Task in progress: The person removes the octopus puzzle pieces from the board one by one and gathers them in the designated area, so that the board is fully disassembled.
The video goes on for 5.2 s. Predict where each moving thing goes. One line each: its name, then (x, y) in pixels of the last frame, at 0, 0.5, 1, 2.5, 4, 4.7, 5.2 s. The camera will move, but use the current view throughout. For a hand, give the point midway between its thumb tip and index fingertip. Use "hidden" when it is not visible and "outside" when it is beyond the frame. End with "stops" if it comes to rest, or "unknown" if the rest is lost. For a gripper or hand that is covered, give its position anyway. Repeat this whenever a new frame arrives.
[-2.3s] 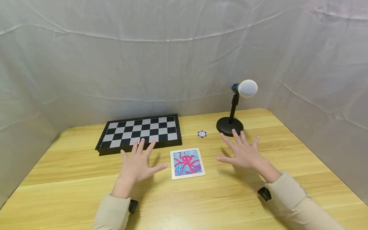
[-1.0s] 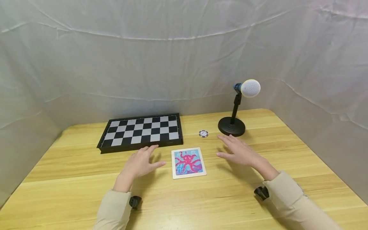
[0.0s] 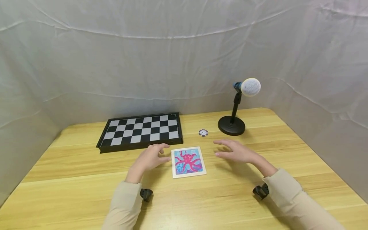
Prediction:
right hand: (216, 147) (214, 146) (207, 147) (183, 154) stops

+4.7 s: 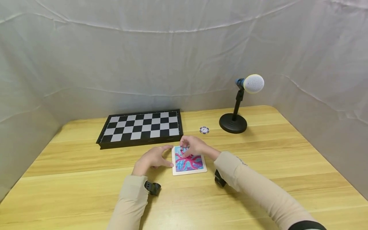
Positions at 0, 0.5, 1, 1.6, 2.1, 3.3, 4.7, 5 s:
blue and pink puzzle piece: (179, 151) (178, 150) (177, 149) (187, 141) (198, 139) (205, 145) hidden hidden
right hand: (183, 152) (182, 150) (180, 148) (189, 138) (201, 136) (208, 142) (189, 145) (185, 149)

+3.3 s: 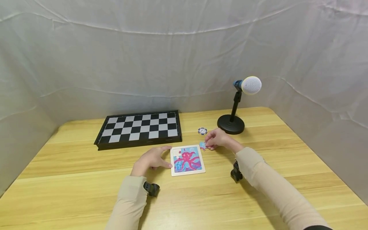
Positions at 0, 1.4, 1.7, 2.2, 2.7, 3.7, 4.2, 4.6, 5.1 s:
right hand: (207, 143) (188, 146) (184, 149) (183, 153) (183, 153) (183, 153) (184, 151) (184, 151) (184, 147)

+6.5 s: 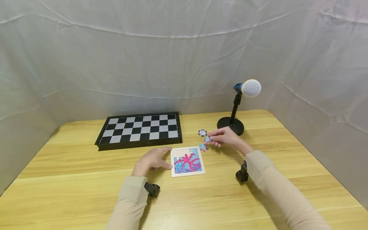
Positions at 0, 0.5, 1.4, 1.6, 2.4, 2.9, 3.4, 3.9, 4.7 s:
blue and pink puzzle piece: (208, 140) (213, 144) (212, 146) (212, 146) hidden hidden hidden hidden hidden
right hand: (210, 137) (214, 141) (214, 143) (214, 142) (204, 142) (197, 148) (193, 154) stops

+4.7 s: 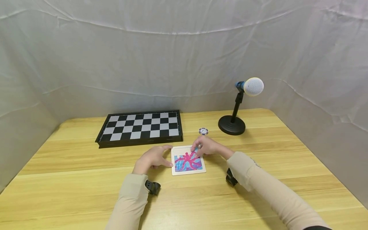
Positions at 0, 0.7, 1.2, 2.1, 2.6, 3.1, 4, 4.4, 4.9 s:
blue and pink puzzle piece: (195, 150) (195, 148) (194, 148) (208, 138) (222, 141) (227, 143) stops
right hand: (195, 154) (193, 151) (193, 149) (208, 137) (222, 138) (226, 142) (226, 140) (219, 139) (202, 142)

